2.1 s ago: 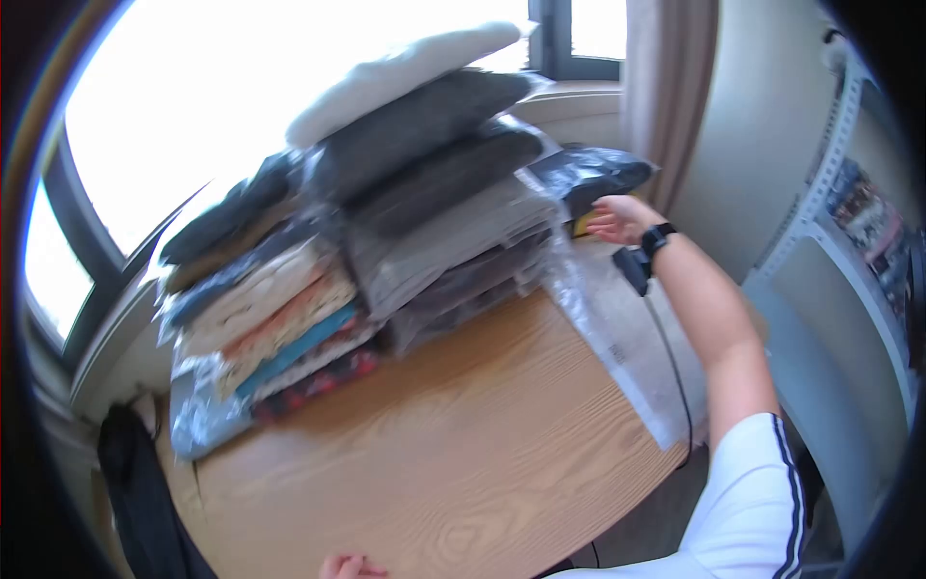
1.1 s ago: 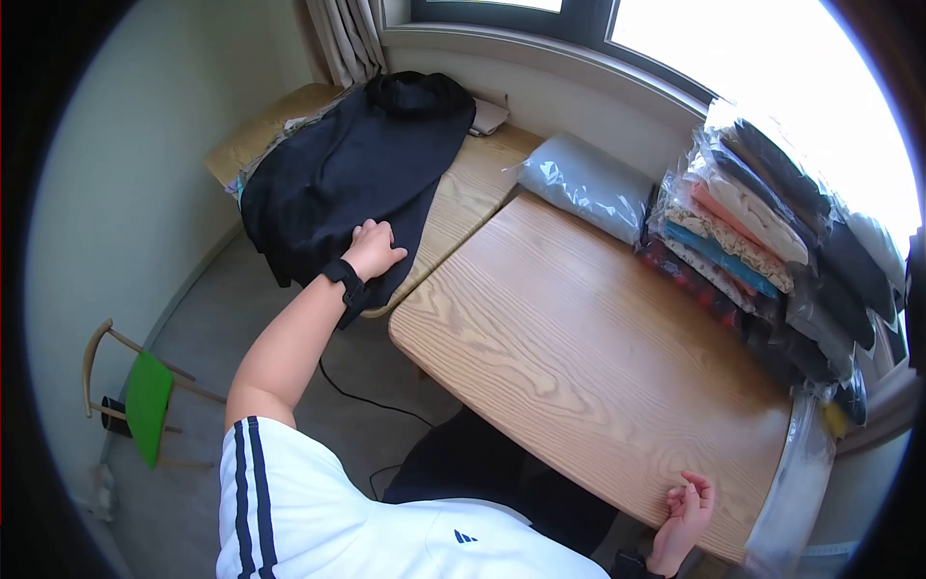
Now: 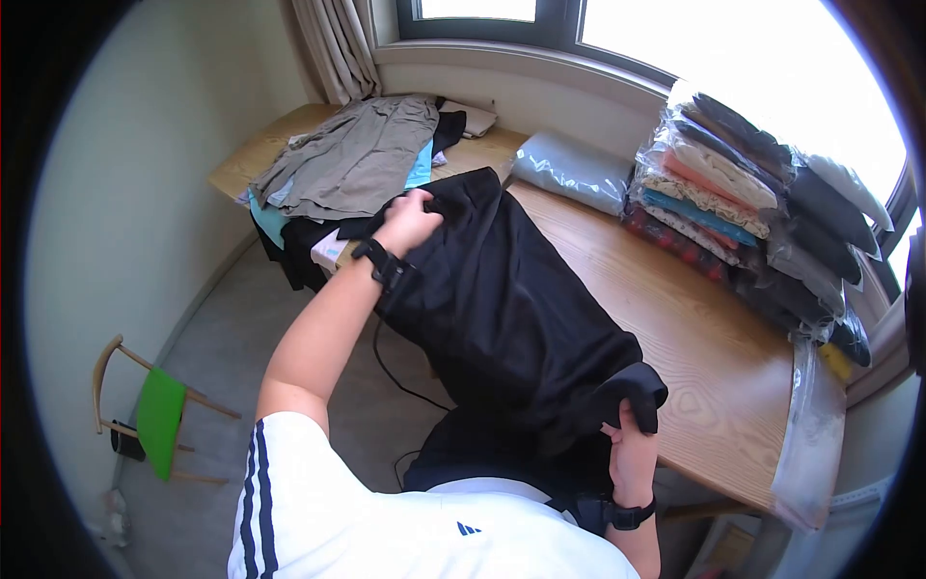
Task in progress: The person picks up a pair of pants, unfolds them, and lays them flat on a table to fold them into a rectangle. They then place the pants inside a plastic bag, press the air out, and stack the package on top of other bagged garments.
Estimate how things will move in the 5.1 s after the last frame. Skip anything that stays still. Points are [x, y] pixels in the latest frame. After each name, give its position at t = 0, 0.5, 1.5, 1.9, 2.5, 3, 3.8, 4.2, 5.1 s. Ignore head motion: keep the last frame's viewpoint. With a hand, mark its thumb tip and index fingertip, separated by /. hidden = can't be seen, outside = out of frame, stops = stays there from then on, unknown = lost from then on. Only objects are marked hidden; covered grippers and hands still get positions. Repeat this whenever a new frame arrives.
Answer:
black pants: [506, 304] [500, 313] [788, 553] outside outside outside outside outside [715, 578]
left hand: [439, 217]/[424, 197] [406, 197]/[403, 190] unknown
right hand: [625, 404]/[628, 387] [630, 405]/[628, 391] outside outside unknown

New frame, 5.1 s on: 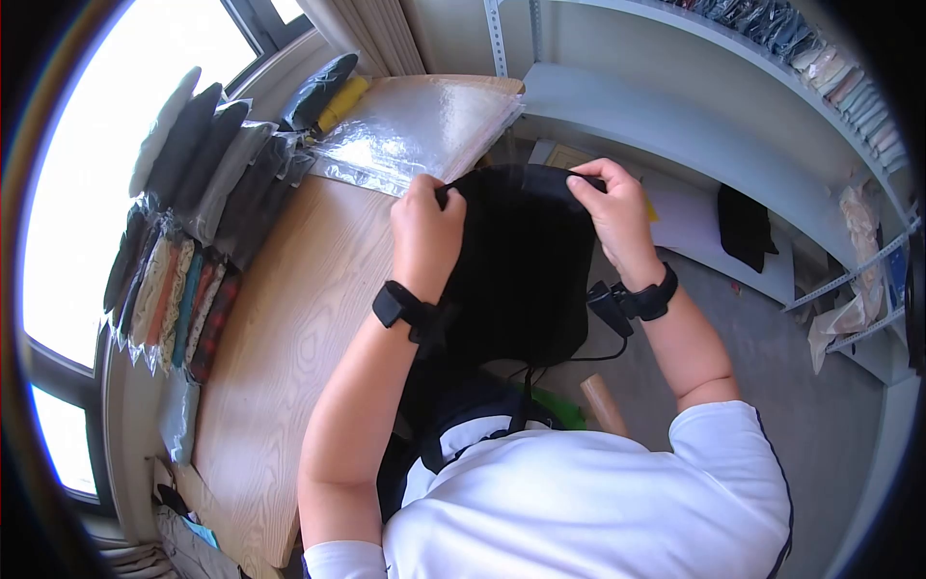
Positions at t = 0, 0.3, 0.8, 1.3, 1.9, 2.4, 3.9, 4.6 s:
black pants: [521, 261] [522, 291] [522, 292] [528, 287] [539, 285] [558, 265] [548, 273] [486, 283]
left hand: [452, 188]/[440, 191] [502, 211]/[491, 211] [502, 200]/[507, 211] [498, 211]/[506, 209] [540, 256]/[518, 229] [508, 242]/[514, 200] [524, 244]/[512, 217] [404, 232]/[399, 207]
right hand: [572, 180]/[571, 177] [512, 206]/[517, 195] [526, 236]/[525, 193] [544, 241]/[532, 200] [564, 236]/[555, 191] [584, 210]/[587, 160] [564, 227]/[562, 175] [566, 327]/[553, 299]

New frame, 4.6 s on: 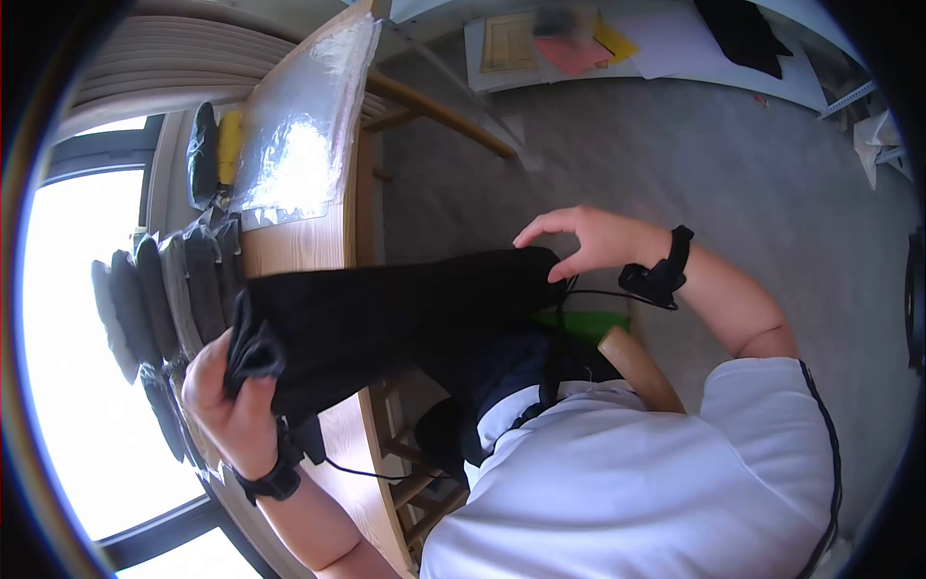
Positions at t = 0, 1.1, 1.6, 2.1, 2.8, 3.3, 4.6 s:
black pants: [398, 318] [433, 374] [440, 383] [379, 369] [318, 509] [331, 457] [327, 450]
left hand: [260, 359]/[242, 331] [174, 429]/[158, 426] [150, 468]/[143, 461] unknown
right hand: [554, 281]/[523, 248] [565, 257]/[551, 249] [586, 270]/[579, 267] [582, 154]/[579, 144] [185, 300]/[183, 287] [241, 309]/[239, 295] [301, 362]/[287, 356]

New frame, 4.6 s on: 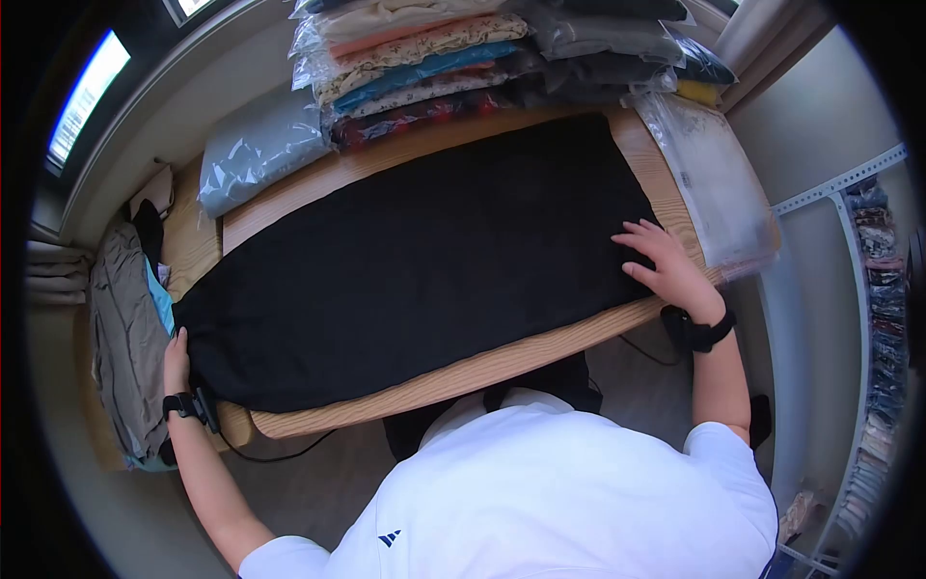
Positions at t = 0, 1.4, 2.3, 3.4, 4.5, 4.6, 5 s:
black pants: [427, 261] [414, 275] [434, 245] [360, 273] [428, 249] stops
left hand: [180, 324]/[190, 331] [329, 408]/[336, 378] [281, 333]/[276, 339] [228, 370]/[224, 373] [228, 361]/[221, 371] [228, 362]/[220, 368] [231, 368]/[221, 361]
right hand: [630, 270]/[620, 239] [685, 300]/[666, 275] [645, 198]/[637, 197] [649, 192]/[643, 191] [647, 218]/[657, 211] [648, 217]/[657, 206] [649, 226]/[644, 205]

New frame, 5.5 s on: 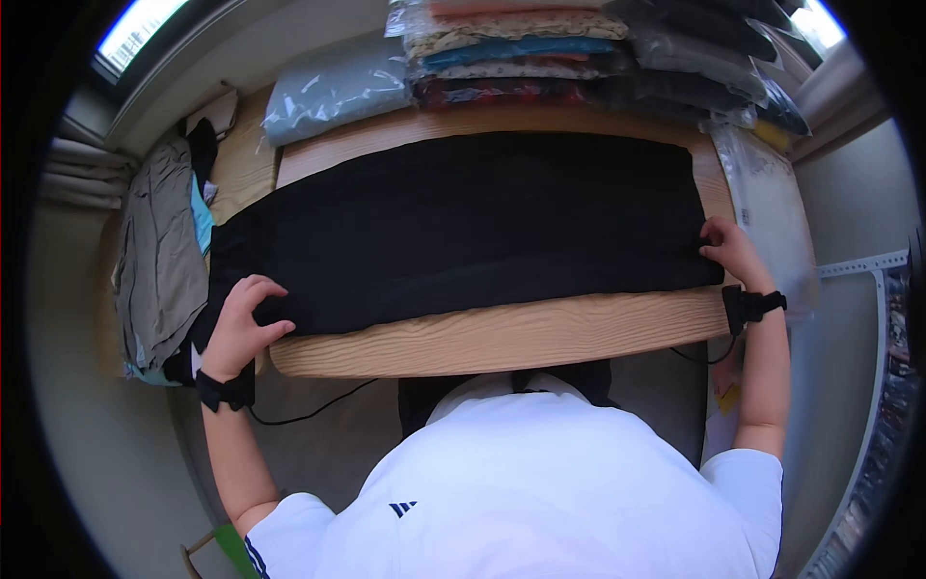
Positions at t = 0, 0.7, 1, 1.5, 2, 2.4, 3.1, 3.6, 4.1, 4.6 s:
black pants: [477, 227] [441, 228] [438, 229] [429, 232] [454, 239] [450, 237] [447, 241] [457, 246] [497, 243] [457, 239]
left hand: [285, 329]/[278, 296] [282, 283]/[274, 279] [279, 286]/[266, 283] [311, 314]/[287, 286] [304, 337]/[299, 309] [243, 330]/[250, 305] [233, 327]/[235, 313] [246, 342]/[254, 313] [243, 317]/[235, 296] [250, 293]/[239, 294]
right hand: [704, 253]/[707, 238] [709, 240]/[716, 233] [712, 237]/[716, 228] [700, 273]/[701, 245] [736, 280]/[731, 252] [737, 279]/[732, 251] [737, 278]/[731, 252] [726, 273]/[724, 239] [721, 264]/[713, 241] [545, 305]/[519, 276]

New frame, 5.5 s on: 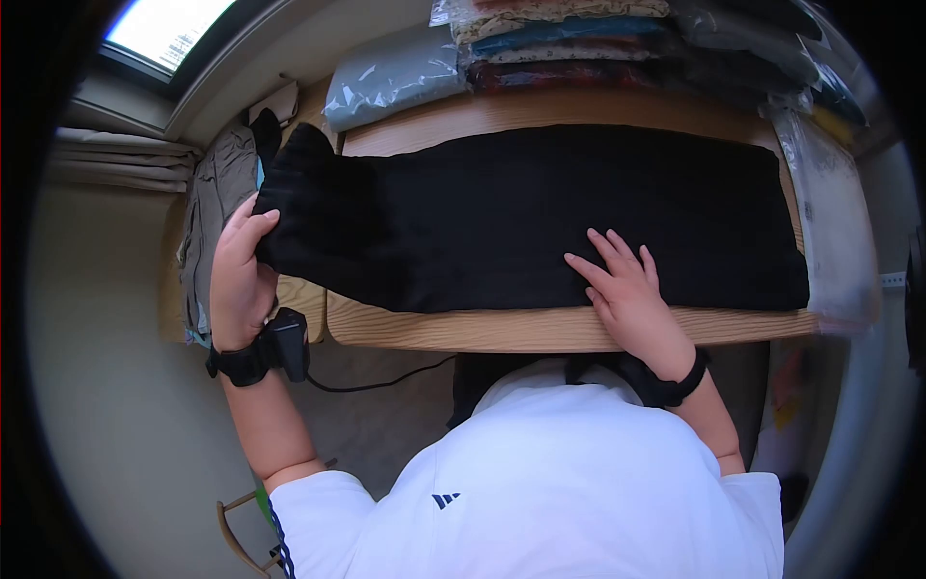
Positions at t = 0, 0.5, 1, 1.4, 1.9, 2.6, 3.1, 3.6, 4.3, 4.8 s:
black pants: [528, 217] [620, 210] [593, 224] [615, 207] [628, 213] [590, 233] [580, 228] [583, 233] [571, 219] [575, 213]
left hand: [273, 211]/[293, 188] [598, 228]/[578, 184] [596, 385]/[629, 359] [588, 313]/[568, 285] [573, 291]/[566, 278] [505, 308]/[501, 293] [511, 303]/[499, 283] [515, 304]/[502, 284] [734, 305]/[734, 279] [702, 266]/[709, 249]

